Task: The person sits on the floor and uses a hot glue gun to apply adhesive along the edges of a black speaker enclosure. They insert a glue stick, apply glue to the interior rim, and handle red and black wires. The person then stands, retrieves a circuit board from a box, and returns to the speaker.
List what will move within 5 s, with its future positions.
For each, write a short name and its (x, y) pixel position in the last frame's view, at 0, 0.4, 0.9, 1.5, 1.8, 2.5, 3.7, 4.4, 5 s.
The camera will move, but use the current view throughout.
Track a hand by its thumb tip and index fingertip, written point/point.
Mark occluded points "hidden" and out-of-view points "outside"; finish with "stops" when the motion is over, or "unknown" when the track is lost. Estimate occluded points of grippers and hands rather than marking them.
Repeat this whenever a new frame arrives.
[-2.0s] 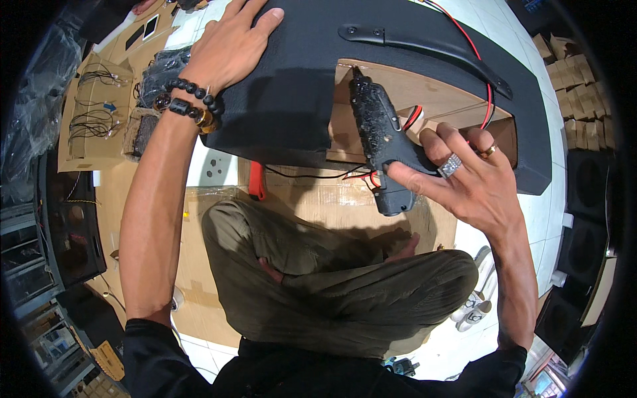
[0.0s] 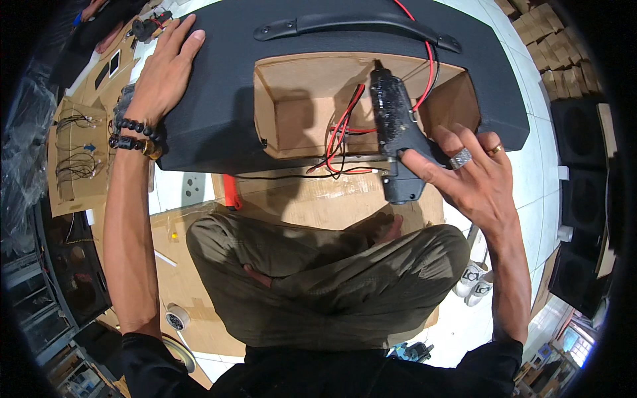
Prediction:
black hot glue gun: (400, 137) (414, 137) (419, 137) (413, 136) (419, 136) (441, 150) (435, 140) (413, 136) (435, 137)
red and black wires: (426, 92) (426, 92) (426, 92) (426, 92) (426, 92) (426, 92) (393, 101) (356, 66) (349, 73)
right hand: (436, 169)/(395, 155) (445, 167)/(408, 155) (451, 166)/(415, 153) (451, 164)/(413, 153) (443, 176)/(417, 154) (471, 189)/(439, 170) (466, 171)/(433, 155) (448, 166)/(416, 151) (458, 169)/(431, 152)

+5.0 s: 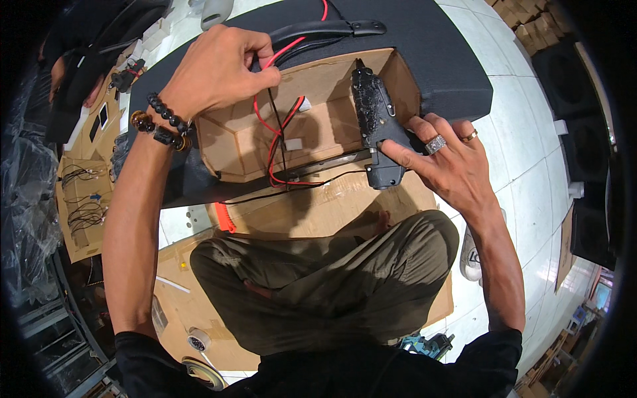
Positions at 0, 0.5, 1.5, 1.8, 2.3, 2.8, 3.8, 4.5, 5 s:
black hot glue gun: (379, 126) (372, 127) (377, 125) (380, 124) (391, 122) (394, 118) (385, 114) (383, 114) (379, 113)
right hand: (417, 152)/(374, 143) (412, 153)/(370, 144) (415, 154)/(375, 141) (417, 156)/(379, 139) (424, 154)/(382, 137) (418, 155)/(386, 129) (407, 154)/(379, 126) (405, 157)/(378, 124) (401, 159)/(377, 122)

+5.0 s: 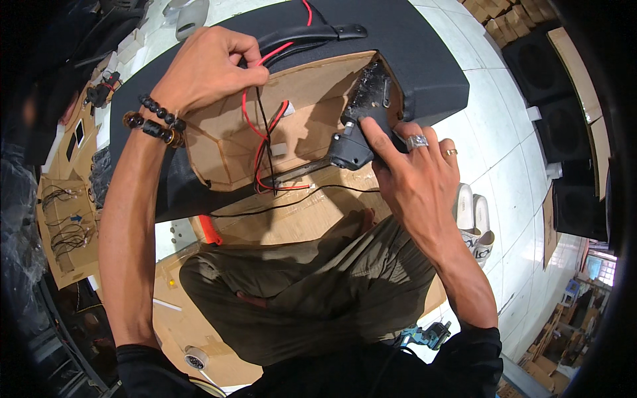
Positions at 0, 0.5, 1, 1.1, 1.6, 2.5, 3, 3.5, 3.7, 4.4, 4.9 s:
black hot glue gun: (366, 112) (372, 126) (375, 135) (367, 119) (363, 108) (379, 141) (384, 158) (385, 155) (385, 153) (382, 152) (381, 161)
right hand: (389, 156)/(365, 121) (392, 167)/(369, 131) (394, 179)/(370, 139) (391, 163)/(367, 124) (388, 153)/(364, 115) (401, 192)/(378, 151) (401, 206)/(382, 163) (399, 207)/(382, 163) (401, 208)/(384, 163) (396, 205)/(381, 161) (393, 210)/(380, 165)

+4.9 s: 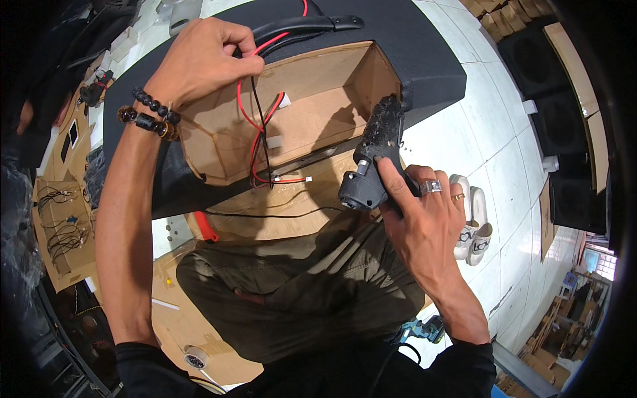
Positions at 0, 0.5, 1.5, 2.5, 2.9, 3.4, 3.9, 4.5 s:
black hot glue gun: (377, 151) (376, 155) (376, 149) (372, 159) (371, 158) (367, 163) (369, 156) (364, 152)
right hand: (391, 201)/(378, 155) (393, 203)/(377, 163) (394, 199)/(377, 159) (382, 211)/(371, 168) (379, 212)/(369, 167) (375, 217)/(367, 171) (377, 213)/(369, 165) (367, 204)/(363, 158)

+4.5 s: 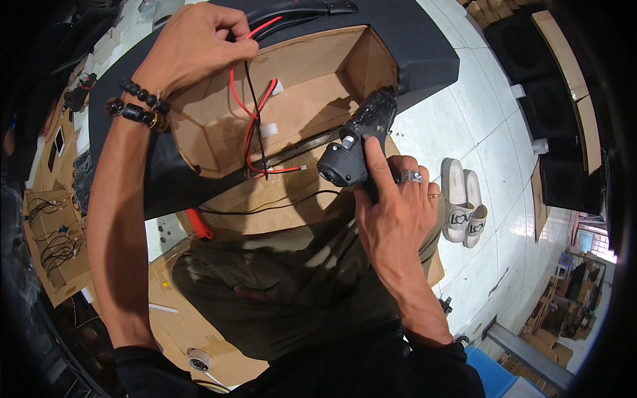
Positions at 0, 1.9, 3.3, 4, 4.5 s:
black hot glue gun: (363, 135) (360, 139) (364, 141) (352, 149) (351, 146)

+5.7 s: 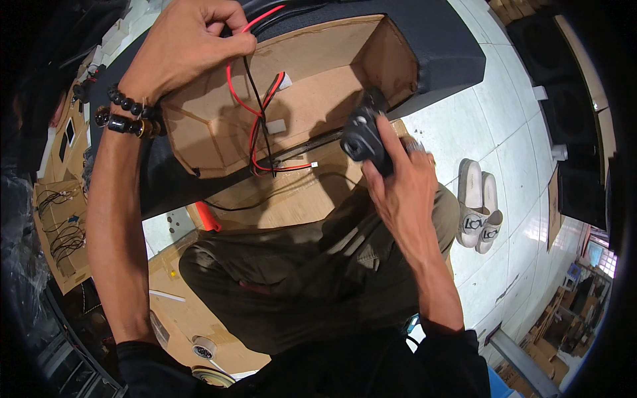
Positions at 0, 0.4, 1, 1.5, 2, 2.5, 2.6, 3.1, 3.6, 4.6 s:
black hot glue gun: (365, 125) (360, 112) (358, 116) (366, 131) (367, 139) (377, 149) (364, 160) (361, 159) (380, 160) (356, 172)
right hand: (369, 164)/(378, 118) (364, 151)/(372, 106) (363, 149)/(371, 105) (367, 164)/(377, 117) (373, 172)/(379, 126) (375, 193)/(390, 147) (369, 203)/(381, 157) (361, 199)/(381, 155) (371, 200)/(392, 160) (360, 207)/(376, 170)

